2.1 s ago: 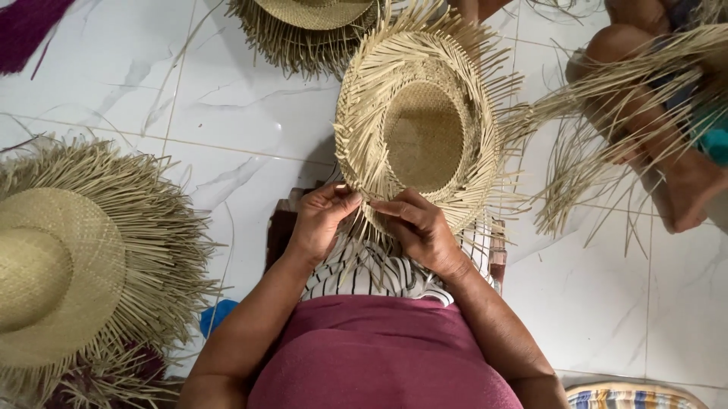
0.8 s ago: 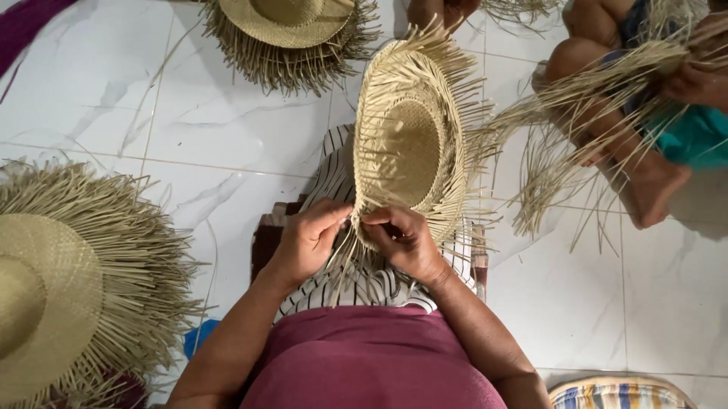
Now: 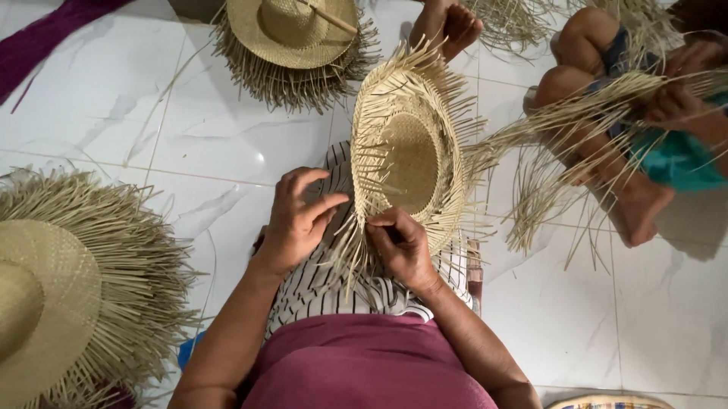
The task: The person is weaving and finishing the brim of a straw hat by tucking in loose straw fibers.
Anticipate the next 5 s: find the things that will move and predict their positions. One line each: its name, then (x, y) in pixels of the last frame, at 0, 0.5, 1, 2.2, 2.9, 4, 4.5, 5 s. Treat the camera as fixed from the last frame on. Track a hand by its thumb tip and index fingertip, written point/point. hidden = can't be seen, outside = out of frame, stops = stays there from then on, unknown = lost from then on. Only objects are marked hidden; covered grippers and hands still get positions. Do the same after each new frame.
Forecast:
left hand: (335, 205)/(350, 195) (356, 223)/(360, 218) (347, 226)/(344, 220) (351, 218)/(346, 215) (354, 213)/(353, 216) (347, 215)/(346, 212) (347, 218)/(345, 214) (341, 216)/(342, 214)
right hand: (371, 230)/(370, 226) (369, 227)/(368, 224) (369, 234)/(369, 229) (369, 235)/(363, 226) (359, 229)/(351, 218) stops

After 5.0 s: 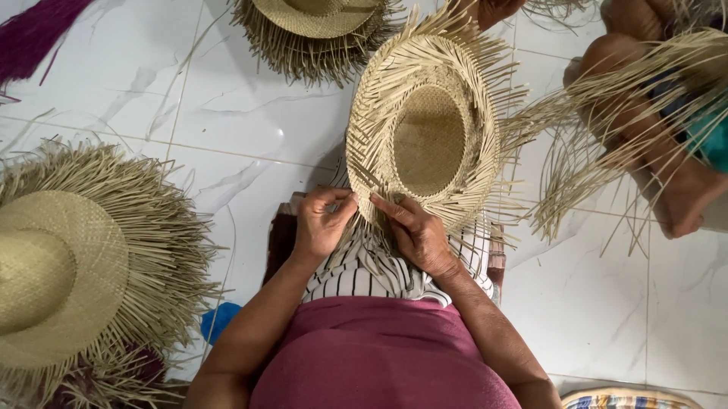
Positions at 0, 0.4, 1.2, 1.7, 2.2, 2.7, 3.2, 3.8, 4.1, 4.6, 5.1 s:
unfinished woven straw hat: (424, 134) (425, 134) (423, 127) (418, 129) (424, 157) stops
left hand: (356, 198)/(357, 197) (356, 184)/(358, 200) (352, 191)/(354, 193) (353, 203)/(352, 191) (360, 204)/(354, 179) (364, 197)/(365, 187) (359, 173)/(360, 190) (364, 204)/(363, 193) (368, 179)/(368, 184) (374, 152)/(376, 165) (383, 161)/(369, 164)
right hand: (395, 220)/(372, 199) (391, 220)/(369, 198) (391, 217)/(370, 196) (443, 197)/(442, 171) (416, 208)/(422, 218) (408, 201)/(417, 211) (406, 202)/(417, 214) stops

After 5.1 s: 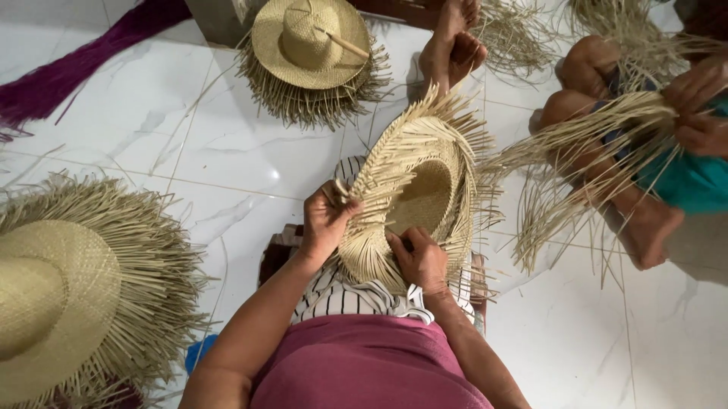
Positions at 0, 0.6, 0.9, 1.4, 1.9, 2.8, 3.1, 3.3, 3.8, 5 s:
thin weaving needle: hidden hidden hidden hidden (398, 223) (355, 235) (354, 236) (361, 235) (379, 233) (389, 224)
left hand: (370, 196)/(357, 199) (370, 163)/(353, 176) (361, 154)/(367, 188) (335, 249)/(320, 209) (342, 249)/(343, 220) (334, 225)/(344, 239) (349, 233)/(352, 235) (352, 235)/(355, 233) (347, 241)/(360, 233) (329, 261)/(337, 264)
right hand: (388, 238)/(403, 245) (390, 239)/(406, 246) (389, 239)/(406, 246) (389, 238)/(404, 246) (407, 236)/(400, 230) (380, 260)/(365, 243) (380, 260)/(364, 245) (378, 257)/(367, 243) (385, 258)/(370, 243) (381, 241)/(375, 236)

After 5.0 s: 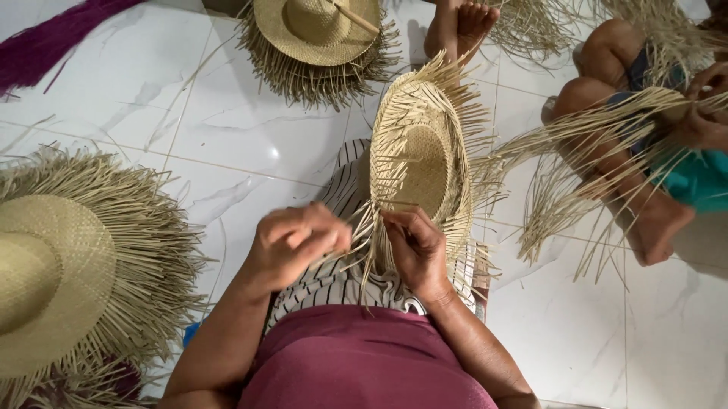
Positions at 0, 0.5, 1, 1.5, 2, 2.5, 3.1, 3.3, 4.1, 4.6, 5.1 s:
unfinished woven straw hat: (421, 168) (416, 168) (412, 168) stops
thin weaving needle: (396, 203) (392, 203) (388, 204) (388, 206) (383, 207) (375, 208) (366, 208) (362, 209) (367, 208) (372, 209) (373, 205)
left hand: (335, 238)/(344, 241) (361, 214)/(373, 206) (349, 226)/(354, 216) (355, 209)/(355, 200) (362, 203)/(352, 188) (359, 218)/(352, 230) (353, 205)/(350, 207) (353, 205)/(348, 206) (346, 219)/(345, 205) (344, 222)/(351, 207) (355, 209)/(354, 196)
right hand: (387, 221)/(381, 215) (382, 224)/(378, 217) (380, 225)/(376, 219) (381, 227)/(376, 219) (380, 228)/(373, 218) (376, 228)/(365, 216) (380, 240)/(359, 218) (389, 247)/(369, 226) (391, 243)/(372, 224) (384, 246)/(370, 227) (383, 241)/(366, 218)

